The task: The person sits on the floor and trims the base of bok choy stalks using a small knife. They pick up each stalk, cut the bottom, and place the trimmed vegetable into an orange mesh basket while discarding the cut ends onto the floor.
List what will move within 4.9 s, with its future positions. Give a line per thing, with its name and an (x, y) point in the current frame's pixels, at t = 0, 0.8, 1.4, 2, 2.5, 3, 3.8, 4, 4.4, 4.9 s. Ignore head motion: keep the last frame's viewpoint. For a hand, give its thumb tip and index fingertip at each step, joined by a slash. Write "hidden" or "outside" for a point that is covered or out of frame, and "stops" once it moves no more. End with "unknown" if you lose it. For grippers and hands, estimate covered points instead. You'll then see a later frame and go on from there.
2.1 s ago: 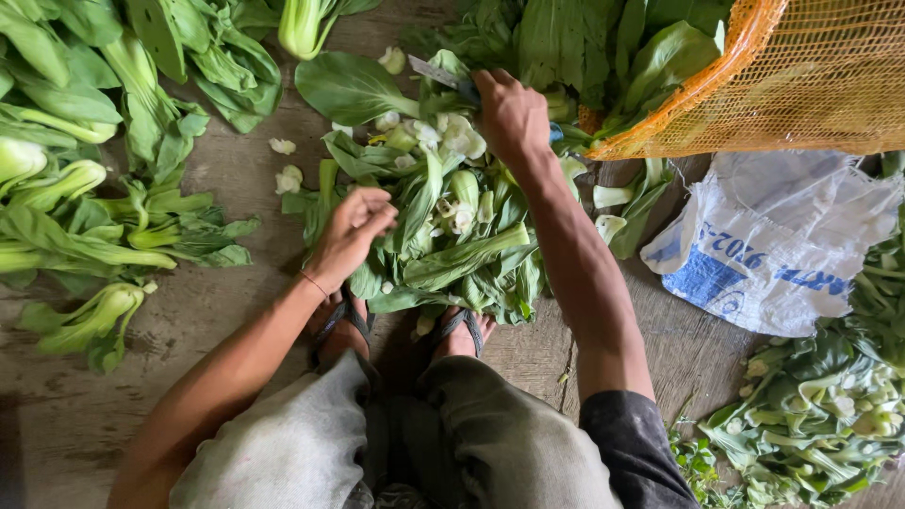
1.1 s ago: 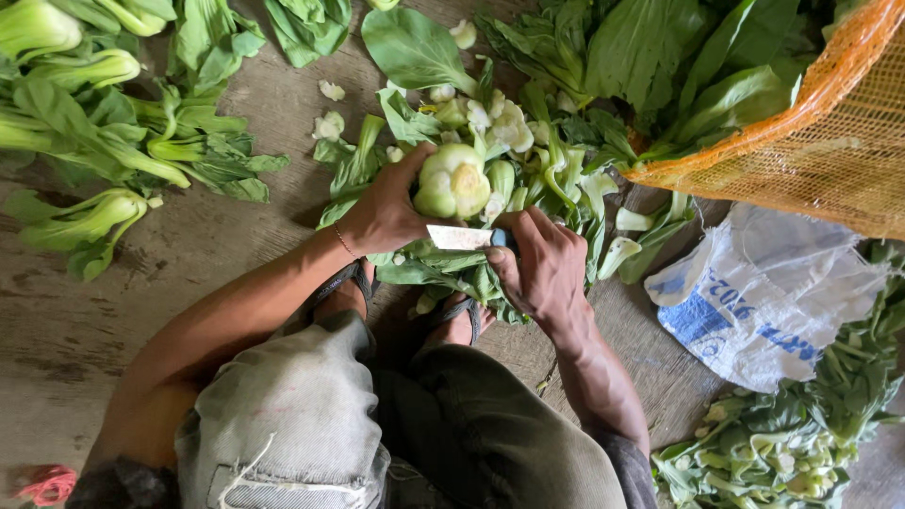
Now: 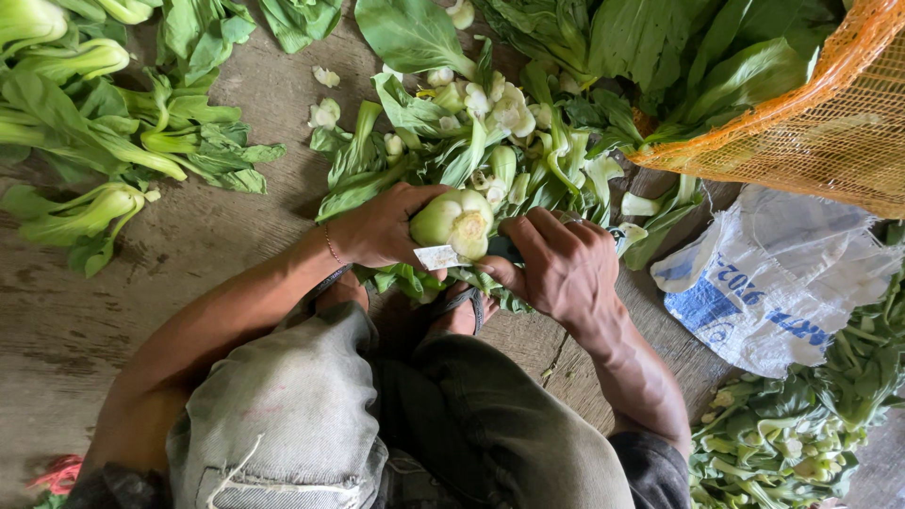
small knife with blue handle: (478, 250) (574, 191) (561, 216) (571, 199) (556, 188) (647, 19) (571, 108) (595, 95) (646, 94) (720, 93)
bok choy head: (448, 226) (450, 246) (453, 225) (450, 177) hidden hidden hidden hidden hidden hidden
left hand: (442, 285)/(465, 206) (449, 303)/(474, 220) (466, 217)/(461, 196) (451, 183)/(461, 189) (223, 52)/(203, 26) (712, 473)/(711, 432) (495, 494)/(511, 491) outside/(519, 504) (448, 491)/(526, 451) outside/(534, 455)
right hand: (476, 265)/(513, 235) (583, 209)/(587, 226) (535, 221)/(548, 186) (546, 195)/(542, 182) (531, 183)/(536, 177) (603, 36)/outside (573, 124)/(588, 93) (581, 102)/(608, 81) unknown

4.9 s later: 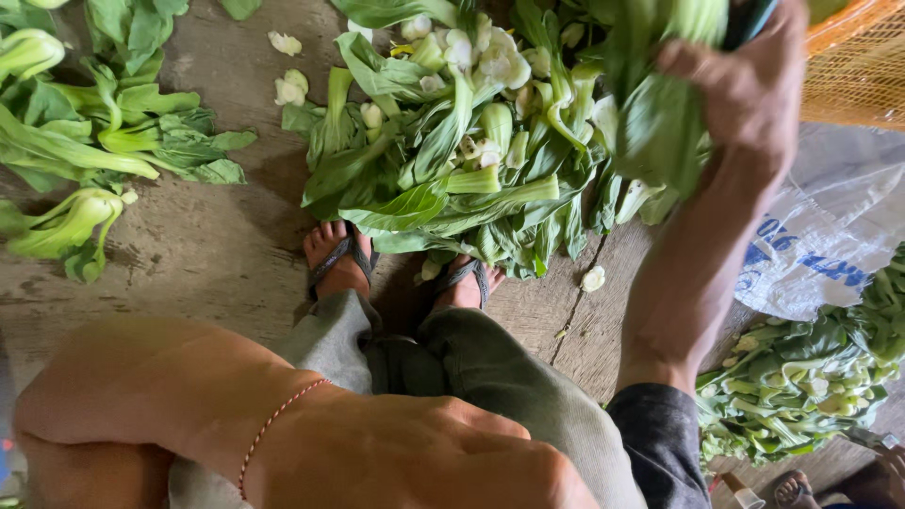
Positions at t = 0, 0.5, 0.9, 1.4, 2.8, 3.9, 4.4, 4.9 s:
small knife with blue handle: (754, 20) (566, 194) (587, 180) (518, 169) (481, 218) (486, 212) (477, 236) (483, 231)
large bok choy head: (676, 78) (530, 150) (430, 120) (443, 153) (443, 174) (448, 191) (444, 202) (437, 222)
left hand: outside/(526, 489) (493, 257)/(454, 113) (469, 179)/(411, 69) (421, 149)/(438, 100) (440, 239)/(444, 133) (450, 250)/(456, 161) (446, 255)/(447, 160) (428, 267)/(441, 182)
right hand: (671, 58)/outside (500, 214)/(511, 137) (520, 191)/(555, 139) (463, 204)/(514, 147) (485, 239)/(499, 191) (486, 238)/(509, 198) (480, 262)/(505, 214) (484, 259)/(502, 219)

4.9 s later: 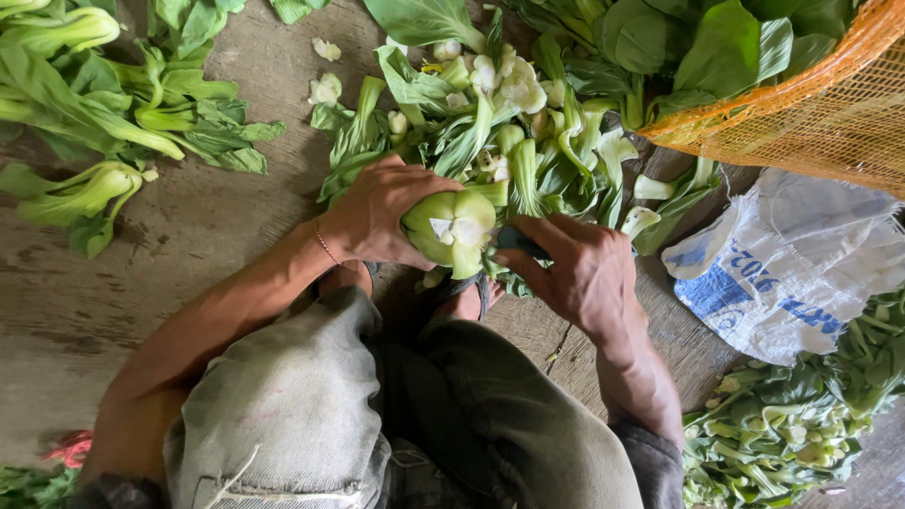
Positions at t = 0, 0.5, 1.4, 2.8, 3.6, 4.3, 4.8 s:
small knife with blue handle: (495, 235) (491, 246) (551, 209) (497, 226) (473, 238) (554, 197) (529, 222)
large bok choy head: (450, 226) (453, 236) (452, 256) (449, 185) (448, 206) (450, 246) (467, 260)
left hand: (436, 269)/(458, 188) (437, 280)/(466, 197) (450, 284)/(470, 211) (466, 249)/(461, 157) (456, 248)/(449, 169) (447, 292)/(459, 208) (475, 272)/(512, 219)
right hand: (494, 260)/(514, 225) (492, 270)/(511, 232) (555, 223)/(562, 209) (495, 249)/(523, 212) (478, 257)/(510, 227) (560, 203)/(565, 213) (506, 255)/(502, 201)

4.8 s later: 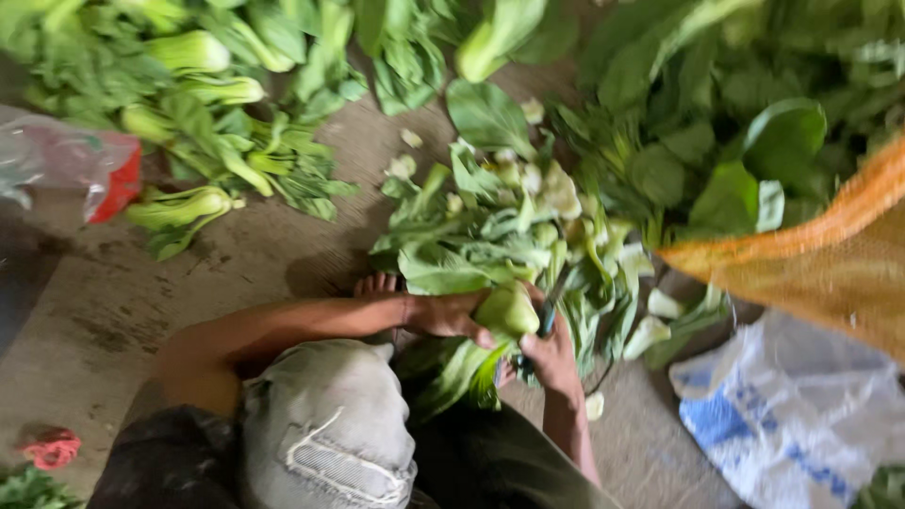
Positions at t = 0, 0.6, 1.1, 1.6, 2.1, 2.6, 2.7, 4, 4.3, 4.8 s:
small knife with blue handle: (549, 311) (587, 295) (533, 290) (587, 260) (730, 183) (682, 242) (587, 306) (575, 290) (583, 275) (563, 291)
large bok choy head: (488, 332) (518, 309) hidden hidden hidden hidden hidden hidden hidden hidden
leafy bok choy head: (749, 170) (749, 170) (749, 170) (749, 170) (748, 177) (698, 175) (603, 188) (520, 258) (506, 277) (518, 262)
left hand: (494, 345)/(534, 304) (503, 305)/(512, 301) unknown
right hand: (524, 336)/(525, 288) (574, 283)/(570, 267) (514, 286)/(519, 270) (571, 265)/(583, 270) (675, 205)/(795, 174) (644, 233)/(658, 227) (579, 271)/(581, 257) (527, 297)/(549, 260) (548, 291)/(543, 262) (503, 306)/(566, 254)

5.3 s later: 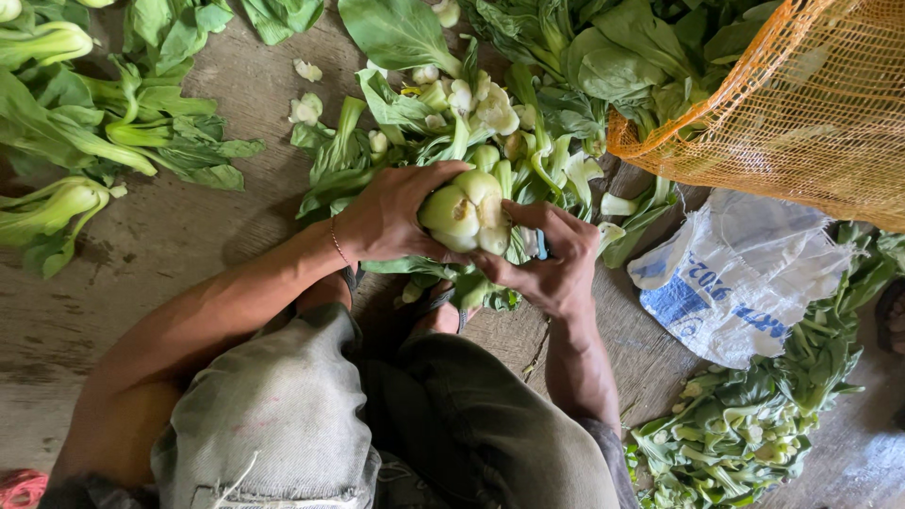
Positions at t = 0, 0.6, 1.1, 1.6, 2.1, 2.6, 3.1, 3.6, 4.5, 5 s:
small knife with blue handle: (537, 240) (568, 201) (472, 236) (464, 248) (483, 225) (545, 199) (467, 248) (463, 264) (531, 214) (521, 232)
leafy bok choy head: (461, 213) (438, 208) (441, 219) (435, 225) (429, 225) (430, 230) (431, 231) (431, 247) (437, 256) (476, 223)
left hand: (461, 265)/(467, 168) (435, 250)/(469, 187) (442, 271)/(460, 218) (433, 272)/(456, 194) (427, 269)/(449, 205) (424, 276)/(448, 216) (429, 278)/(432, 207) (419, 294)/(439, 216) (462, 250)/(475, 225) (471, 269)/(468, 209)
right hand: (480, 255)/(507, 206) (546, 223)/(565, 222) (467, 252)/(504, 240) (462, 268)/(510, 246) (479, 239)/(526, 238) (555, 218)/(556, 217) (471, 265)/(499, 254) (459, 283)/(496, 268) (517, 227)/(502, 210) (530, 189)/(513, 209)

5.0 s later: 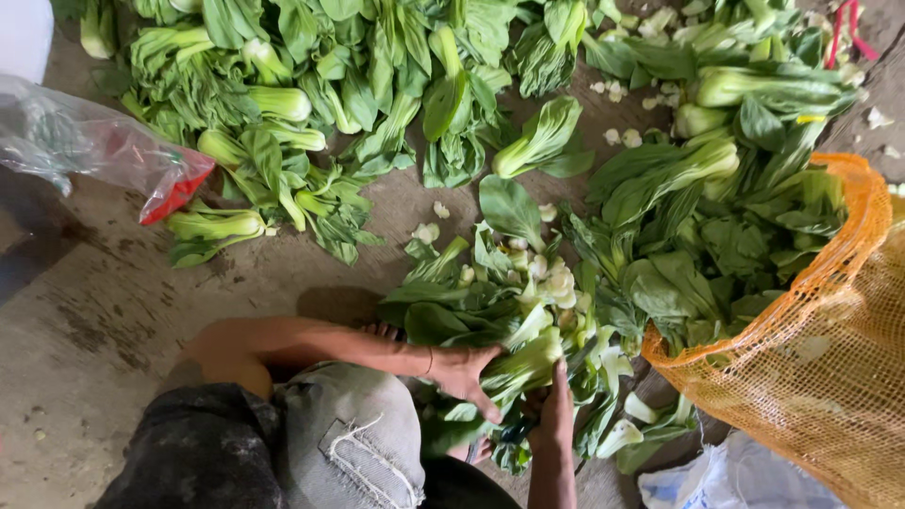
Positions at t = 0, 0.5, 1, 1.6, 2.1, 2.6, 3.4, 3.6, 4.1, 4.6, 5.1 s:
small knife with blue handle: (544, 400) (553, 376) (542, 368) (622, 303) (720, 309) (516, 432) (573, 397) (579, 396) (536, 393) (635, 390) (533, 378)
leafy bok choy head: (506, 375) (546, 27) hidden hidden hidden hidden hidden hidden hidden hidden hidden
bok choy head with loose outer leaves: hidden hidden hidden hidden (703, 297) (522, 309) (519, 370) (519, 364) (492, 364) (454, 352) (484, 333)
left hand: (492, 413)/(505, 359) (494, 23)/(490, 22) (499, 228)/(498, 220) (445, 251)/(448, 248) (452, 272)/(454, 268) (502, 321)/(525, 296) (489, 407)/(537, 336) (490, 395)/(542, 324) (471, 397)/(514, 343) (451, 357)/(484, 355) (474, 361)/(505, 339)
right hand: (564, 363)/(543, 376) (561, 363)/(532, 351) (529, 368)/(518, 360) (637, 316)/(644, 289) (692, 310)/(713, 304) (515, 419)/(516, 395) (518, 416)/(568, 356) (514, 406)/(563, 359) (512, 415)/(528, 403) (598, 400)/(585, 390) (545, 384)/(554, 373)

